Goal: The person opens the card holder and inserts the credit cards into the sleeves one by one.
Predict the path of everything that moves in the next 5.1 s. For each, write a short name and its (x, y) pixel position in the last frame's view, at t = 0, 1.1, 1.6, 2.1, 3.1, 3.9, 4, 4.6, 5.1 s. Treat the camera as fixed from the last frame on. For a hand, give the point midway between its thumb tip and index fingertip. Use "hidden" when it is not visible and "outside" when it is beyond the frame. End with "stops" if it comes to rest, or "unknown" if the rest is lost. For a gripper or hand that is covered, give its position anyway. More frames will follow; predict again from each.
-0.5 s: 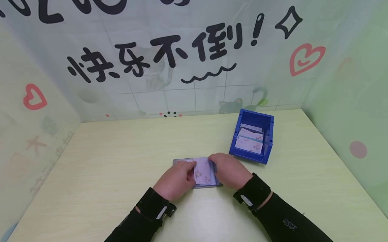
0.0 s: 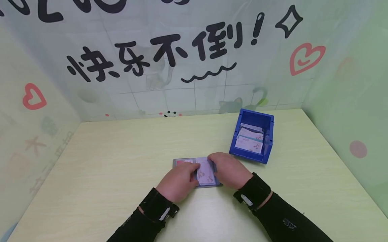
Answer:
left hand: (196, 172) (186, 167) (186, 169) (187, 169) (185, 169) (185, 169) (185, 168) (184, 164) (180, 158)
right hand: (208, 163) (202, 166) (201, 169) (200, 168) (197, 161) (186, 159) (187, 159) (185, 164) (184, 171)

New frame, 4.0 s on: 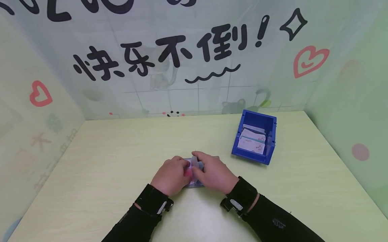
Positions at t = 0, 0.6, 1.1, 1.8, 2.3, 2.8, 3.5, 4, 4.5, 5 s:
pink floral card: (251, 146) (251, 146) (251, 146) (251, 146) (251, 146) (241, 143) (242, 142) (241, 142) (242, 139) (249, 134)
left hand: (188, 168) (187, 164) (183, 158) (184, 165) (187, 171) stops
right hand: (190, 159) (188, 163) (187, 171) (214, 155) (242, 142) (242, 141) (242, 139) (241, 137) (242, 134) (248, 129)

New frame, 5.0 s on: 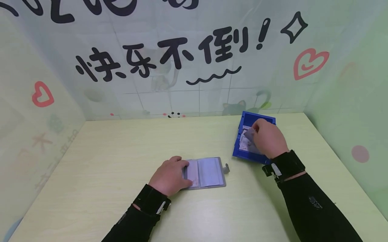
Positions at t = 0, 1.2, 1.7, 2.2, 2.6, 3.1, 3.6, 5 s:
pink floral card: (250, 136) (206, 171) (203, 171) (203, 171) (200, 172) (196, 171) (195, 176) (198, 178)
pink floral card: hidden (253, 146) (253, 146) (253, 146) (253, 146) (253, 146) (253, 146) (244, 142)
right hand: (248, 130) (203, 160) (203, 161) (204, 163) (200, 164) (199, 166) (197, 168) (244, 143)

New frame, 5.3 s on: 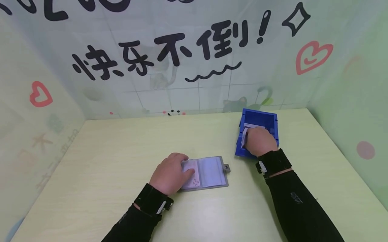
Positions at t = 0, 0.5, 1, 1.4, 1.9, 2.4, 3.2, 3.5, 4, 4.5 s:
grey card holder with clear sleeves: (201, 173) (202, 174) (202, 174) (202, 174) (201, 173) (202, 174) (204, 181) (204, 181) (205, 175) (204, 176)
pink floral card: (244, 140) (245, 140) (245, 139) (246, 139) (249, 136) (243, 142) (204, 164) (202, 165) (195, 168) (195, 172)
left hand: (188, 163) (189, 164) (190, 164) (190, 164) (190, 163) (191, 160) (196, 156) (193, 155) (187, 157) (188, 160)
right hand: (245, 142) (246, 138) (245, 135) (244, 137) (246, 130) (240, 129) (205, 152) (205, 152) (211, 158) (211, 160)

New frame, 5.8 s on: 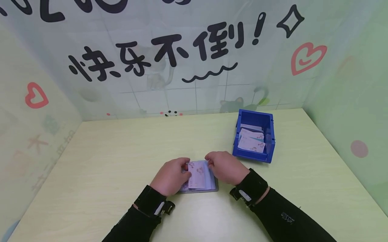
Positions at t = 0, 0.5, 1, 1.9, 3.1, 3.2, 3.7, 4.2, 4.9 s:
right hand: (204, 161) (204, 161) (203, 159) (200, 160) (196, 156) (196, 157) (194, 162) (195, 166) (236, 133)

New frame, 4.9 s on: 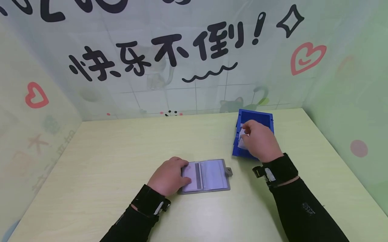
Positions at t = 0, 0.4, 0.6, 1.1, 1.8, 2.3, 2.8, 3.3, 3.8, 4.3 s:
pink floral card: (242, 144) (243, 142) (243, 140) (243, 140) (243, 140) (245, 136) (247, 129) (226, 145) (208, 169) (207, 172)
right hand: (236, 133) (241, 138) (243, 141) (243, 137) (242, 137) (244, 129) (248, 118) (224, 132) (206, 155) (205, 159)

